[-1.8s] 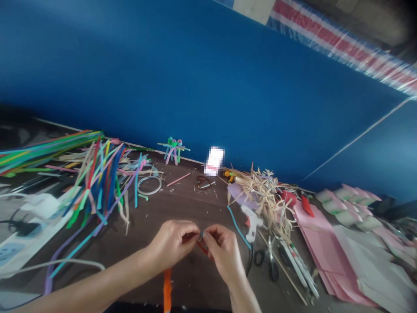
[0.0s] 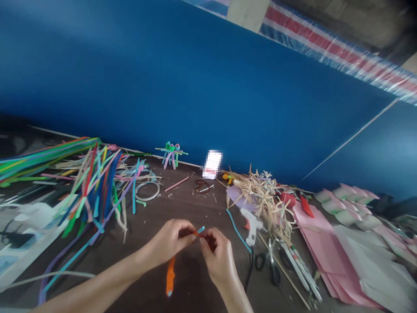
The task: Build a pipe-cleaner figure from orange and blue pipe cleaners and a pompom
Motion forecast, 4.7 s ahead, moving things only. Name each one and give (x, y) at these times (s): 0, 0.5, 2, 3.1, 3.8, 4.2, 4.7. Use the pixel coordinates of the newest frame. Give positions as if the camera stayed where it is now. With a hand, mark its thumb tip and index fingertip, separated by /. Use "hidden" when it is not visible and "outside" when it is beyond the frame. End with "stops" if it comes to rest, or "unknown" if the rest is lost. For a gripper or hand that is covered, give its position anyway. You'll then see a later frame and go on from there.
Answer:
orange and blue pipe-cleaner figure: (173, 265) (177, 256) (177, 266) (172, 273) (171, 272) (164, 279) (171, 273)
left hand: (196, 236)/(198, 239) (194, 228)/(197, 230) (192, 232)/(196, 234) (192, 238)/(194, 242) (190, 235)/(192, 238) (193, 244)/(195, 250) (194, 236)/(195, 242)
right hand: (204, 240)/(201, 240) (203, 246)/(198, 241) (201, 246)/(195, 253) (203, 243)/(199, 252) (199, 250)/(194, 257) (205, 236)/(203, 247) (200, 244)/(196, 255)

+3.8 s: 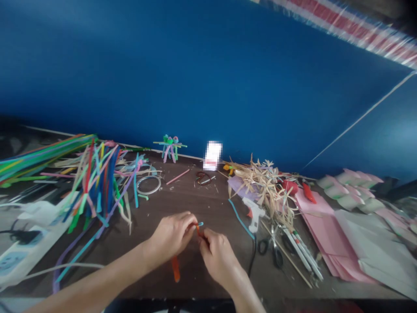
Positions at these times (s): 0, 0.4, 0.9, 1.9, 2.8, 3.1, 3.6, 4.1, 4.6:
orange and blue pipe-cleaner figure: (176, 261) (170, 267) (176, 261) (176, 262) (174, 260) (178, 259) (169, 268) (174, 261) (175, 265)
left hand: (193, 226)/(195, 228) (196, 233)/(198, 239) (196, 227)/(198, 231) (198, 228)/(202, 230) (198, 224)/(200, 229) (195, 224)/(198, 226) (200, 238)/(201, 244) (197, 224)/(199, 227) (197, 225)/(202, 231)
right hand: (202, 239)/(197, 246) (207, 226)/(206, 236) (203, 234)/(199, 244) (206, 234)/(203, 246) (205, 226)/(206, 241) (201, 234)/(198, 246) (208, 226)/(209, 241) (201, 229)/(201, 246) (203, 238)/(196, 241)

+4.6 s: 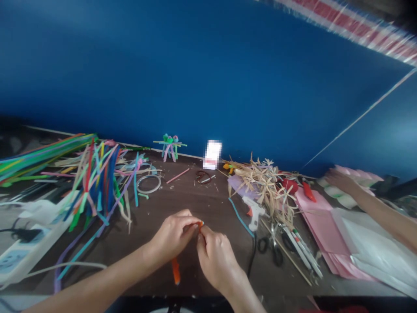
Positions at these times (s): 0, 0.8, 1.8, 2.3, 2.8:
orange and blue pipe-cleaner figure: (175, 263) (176, 269) (171, 245) (178, 261) (171, 253)
right hand: (202, 236)/(196, 239) (203, 227)/(207, 235) (203, 230)/(198, 227) (204, 226)/(202, 227) (202, 224)/(202, 227)

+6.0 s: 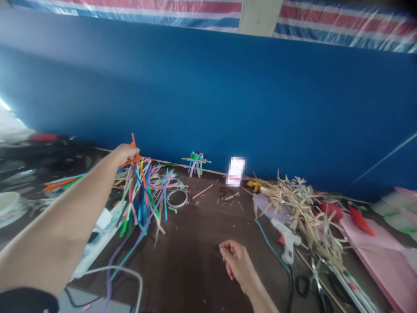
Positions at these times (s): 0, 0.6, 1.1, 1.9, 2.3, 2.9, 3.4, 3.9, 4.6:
orange and blue pipe-cleaner figure: (129, 162) (170, 198) (218, 241) (224, 250) (221, 256) (223, 261) (223, 254) (223, 256) (223, 257)
long orange pipe cleaner: (133, 143) (188, 201) (257, 273) (258, 283) (262, 284) (263, 299) (259, 294) (257, 296) (256, 298)
right hand: (221, 246)/(220, 250) (229, 239)/(224, 236) (246, 246)/(245, 246) (246, 263)/(240, 260) (247, 262)/(243, 261) (240, 245)/(235, 238) (240, 244)/(236, 239) (242, 245)/(241, 242) (241, 248)/(238, 245)

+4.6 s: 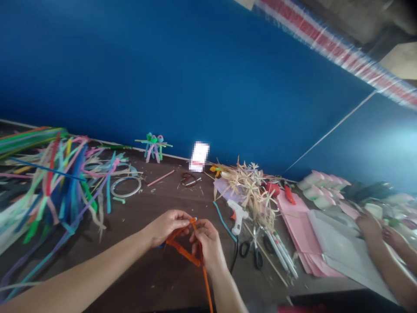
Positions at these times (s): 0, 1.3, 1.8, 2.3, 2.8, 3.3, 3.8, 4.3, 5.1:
orange and blue pipe-cleaner figure: (176, 242) (172, 236) (171, 237) (170, 238) (170, 244) (170, 246) (169, 247) (169, 246) (174, 246)
long orange pipe cleaner: (205, 270) (194, 269) (195, 272) (194, 270) (197, 271) (197, 273) (198, 274) (202, 273) (199, 281)
white hot glue gun: (238, 214) (215, 219) (214, 217) (240, 207) (241, 215) stops
left hand: (193, 223)/(193, 223) (189, 217)/(187, 216) (188, 216)/(186, 215) (187, 219)/(186, 218) (189, 222)/(189, 221) (188, 222)/(190, 223) (190, 224)/(188, 226) (189, 223)/(187, 225) (183, 223)/(185, 228)
right hand: (195, 230)/(194, 227) (219, 237)/(221, 228) (220, 237)/(222, 226) (243, 219)/(246, 212) (189, 227)/(187, 226) (191, 229)/(190, 230) (190, 231)/(189, 231) (188, 231)/(187, 231) (185, 235)/(184, 235)

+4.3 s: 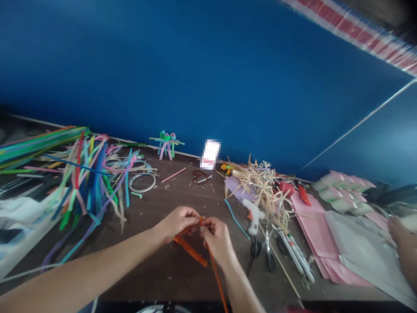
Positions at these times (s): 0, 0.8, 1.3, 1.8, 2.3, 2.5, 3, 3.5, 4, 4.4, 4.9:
orange and blue pipe-cleaner figure: (184, 241) (188, 241) (182, 243) (182, 250) (182, 249) (182, 248) (183, 242) (189, 236) (184, 248) (187, 247) (180, 245)
long orange pipe cleaner: (216, 270) (212, 276) (252, 202) (244, 209) (230, 208) (232, 207) (234, 208) (229, 212) (221, 209) (223, 213) (270, 236)
left hand: (203, 220)/(200, 222) (196, 219)/(198, 225) (199, 223)/(198, 224) (195, 229)/(196, 233) (193, 229)/(196, 232) (193, 231)/(195, 232) (193, 230)/(191, 234) (193, 237)/(192, 242) (193, 237)/(195, 240) (189, 236)/(193, 239) (196, 215)/(195, 217)
right hand: (201, 227)/(200, 227) (198, 231)/(197, 231) (205, 225)/(202, 221) (203, 226)/(200, 229) (200, 228)/(201, 232) (201, 229)/(201, 231) (199, 232)/(198, 234) (198, 239)/(200, 240) (199, 233)/(201, 237) (196, 233)/(198, 230) (197, 220)/(196, 228)

